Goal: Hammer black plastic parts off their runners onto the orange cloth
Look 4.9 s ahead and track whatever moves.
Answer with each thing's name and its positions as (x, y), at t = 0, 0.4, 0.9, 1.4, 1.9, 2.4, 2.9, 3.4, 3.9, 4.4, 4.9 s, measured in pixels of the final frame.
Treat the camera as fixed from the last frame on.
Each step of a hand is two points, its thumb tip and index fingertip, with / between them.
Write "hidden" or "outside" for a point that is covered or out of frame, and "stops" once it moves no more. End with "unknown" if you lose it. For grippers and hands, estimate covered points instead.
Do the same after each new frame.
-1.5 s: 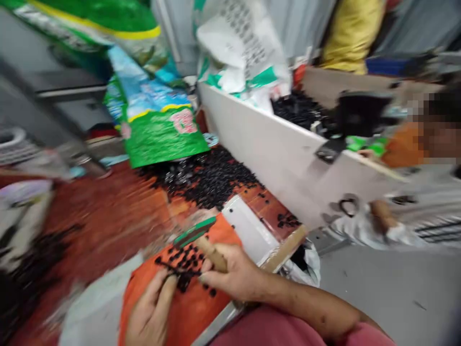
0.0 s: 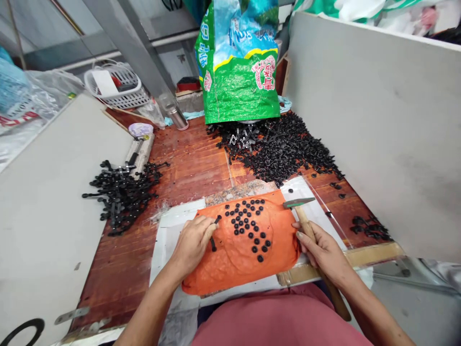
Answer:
green-headed hammer with wooden handle: (310, 235) (309, 235) (306, 231) (243, 218) (246, 217) (302, 226) (301, 224) (302, 224) (250, 209) (245, 211) (299, 214)
L-shaped black plastic part: (214, 232) (218, 226) (220, 227) (220, 226) (217, 222) (212, 206) (218, 206) (219, 205) (221, 206) (216, 205) (209, 214)
left hand: (214, 225)/(215, 234) (218, 216)/(221, 227) (221, 218)/(219, 229) (221, 217)/(221, 228) (214, 215)/(217, 220) (214, 210)/(217, 213) (218, 209)/(219, 214) (218, 209)/(219, 213) (220, 210)/(221, 208) (218, 209)/(220, 209) (213, 208)/(217, 202)
right hand: (297, 231)/(292, 227) (296, 231)/(292, 228) (299, 231)/(297, 236) (251, 226)/(232, 206) (250, 222)/(235, 200) (300, 227)/(293, 209) (299, 227)/(294, 208) (300, 226)/(295, 208) (255, 216)/(239, 196) (245, 213)/(232, 198) (297, 217)/(290, 199)

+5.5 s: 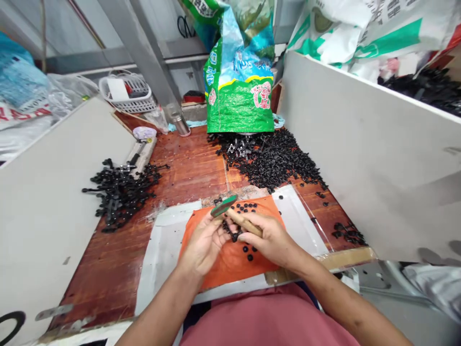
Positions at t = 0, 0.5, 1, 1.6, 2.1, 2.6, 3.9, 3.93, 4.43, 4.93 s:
green-headed hammer with wooden handle: (246, 225) (249, 220) (249, 224) (254, 229) (296, 231) (297, 229) (242, 217) (243, 217) (269, 203) (280, 211)
L-shaped black plastic part: (229, 229) (224, 226) (231, 264) (229, 278) (219, 223) (222, 220) (221, 221) (222, 222) (192, 199) hidden
left hand: (227, 214)/(226, 212) (218, 228)/(218, 217) (231, 246)/(235, 247) (232, 252)/(246, 247) (216, 208)/(216, 217) (219, 207)/(220, 214) (216, 205)/(217, 208) (216, 205)/(217, 208) (185, 184)/(185, 185) (235, 239)/(234, 238)
right hand: (240, 236)/(236, 232) (238, 229)/(238, 230) (237, 233)/(238, 235) (239, 234)/(240, 234) (286, 227)/(284, 225) (285, 226)/(284, 224) (251, 222)/(233, 204) (251, 222)/(233, 205) (269, 210)/(262, 189) unknown

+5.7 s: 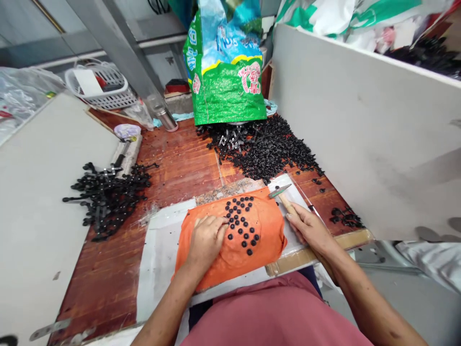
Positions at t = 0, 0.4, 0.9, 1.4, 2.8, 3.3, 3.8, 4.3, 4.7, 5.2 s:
green-headed hammer with wooden handle: (292, 211) (291, 213) (291, 211) (292, 211) (266, 212) (256, 227) (295, 223) (294, 223) (294, 223) (245, 229)
L-shaped black plastic part: hidden hidden hidden hidden (245, 229) (216, 246) (217, 240) stops
left hand: (223, 225)/(226, 226) (222, 228)/(223, 223) (231, 150)/(229, 138) (233, 147)/(238, 133) (235, 248)/(241, 232) (215, 244)/(216, 258) (213, 235)/(212, 249) stops
right hand: (285, 214)/(280, 205) (286, 215)/(279, 205) (287, 213)/(277, 206) (286, 212)/(277, 205) (249, 224)/(252, 224) (253, 239)/(248, 238) (293, 228)/(289, 229) (293, 227)/(288, 228) (293, 227)/(286, 220) (253, 239)/(236, 219)

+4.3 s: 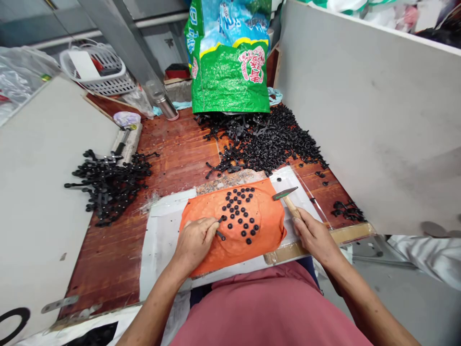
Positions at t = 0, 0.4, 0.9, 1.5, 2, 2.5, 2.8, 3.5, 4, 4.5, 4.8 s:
green-headed hammer with wooden handle: (295, 214) (295, 215) (246, 218) (240, 219) (299, 217) (278, 227) (261, 226) (262, 219) (250, 225) (238, 228) (252, 212)
L-shaped black plastic part: (218, 229) (219, 229) (220, 229) (219, 230) (220, 226) (222, 226) (222, 226) (205, 228) (225, 233) (231, 248) (216, 247)
left hand: (217, 223)/(214, 236) (216, 223)/(213, 237) (216, 223)/(213, 237) (214, 223)/(215, 230) (219, 229)/(222, 231) (221, 229)/(222, 233) (223, 230)/(222, 231) (210, 219)/(215, 214) (210, 223)/(213, 208) (226, 246)/(237, 224) (219, 227)/(226, 227)
right hand: (293, 218)/(289, 219) (294, 219)/(287, 212) (254, 228)/(236, 208) (248, 226)/(234, 208) (296, 219)/(287, 204) (280, 236)/(268, 216) (274, 242)/(258, 217) (257, 232)/(247, 219) (235, 242)/(236, 238) (227, 242)/(231, 235) (241, 216)/(240, 213)

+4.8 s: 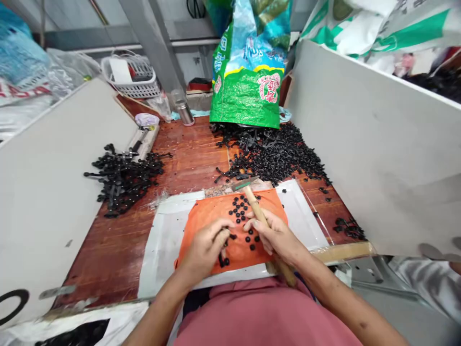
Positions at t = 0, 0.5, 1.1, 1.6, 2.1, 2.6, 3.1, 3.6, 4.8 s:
green-headed hammer with wooden handle: (261, 218) (296, 223) (296, 223) (292, 222) (280, 221) (259, 219) (252, 217) (257, 211) (253, 225)
L-shaped black plastic part: (223, 248) (220, 221) (220, 220) (221, 222) (223, 222) (222, 223) (221, 223) (220, 223) (229, 256)
left hand: (228, 229)/(234, 230) (227, 214)/(226, 209) (228, 213)/(226, 210) (230, 214)/(226, 211) (233, 214)/(228, 211) (232, 214)/(228, 210) (229, 214)/(223, 211) (229, 214)/(225, 210) (236, 240)/(233, 239)
right hand: (251, 220)/(248, 218) (289, 224)/(285, 221) (290, 224)/(284, 222) (289, 225)/(281, 219) (282, 227)/(272, 214) (269, 230)/(257, 211) (262, 229)/(249, 209) (264, 223)/(251, 202) (244, 244)/(242, 238)

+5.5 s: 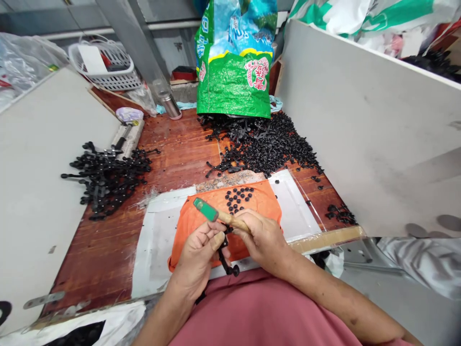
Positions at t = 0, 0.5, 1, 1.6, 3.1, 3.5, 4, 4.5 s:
green-headed hammer with wooden handle: (236, 223) (240, 229) (256, 231) (252, 234) (294, 207) stops
L-shaped black plastic part: (222, 252) (217, 250) (213, 249) (212, 250) (138, 196) (212, 233) (209, 236) (192, 211)
left hand: (229, 233)/(224, 231) (220, 231)/(217, 228) (221, 234)/(218, 235) (217, 234)/(215, 235) (151, 179)/(141, 169) (222, 220)/(219, 217) (220, 221)/(216, 222) (197, 201)/(200, 204)
right hand: (238, 228)/(233, 229) (244, 226)/(239, 230) (268, 244)/(251, 225) (264, 245)/(246, 225) (294, 213)/(290, 200) stops

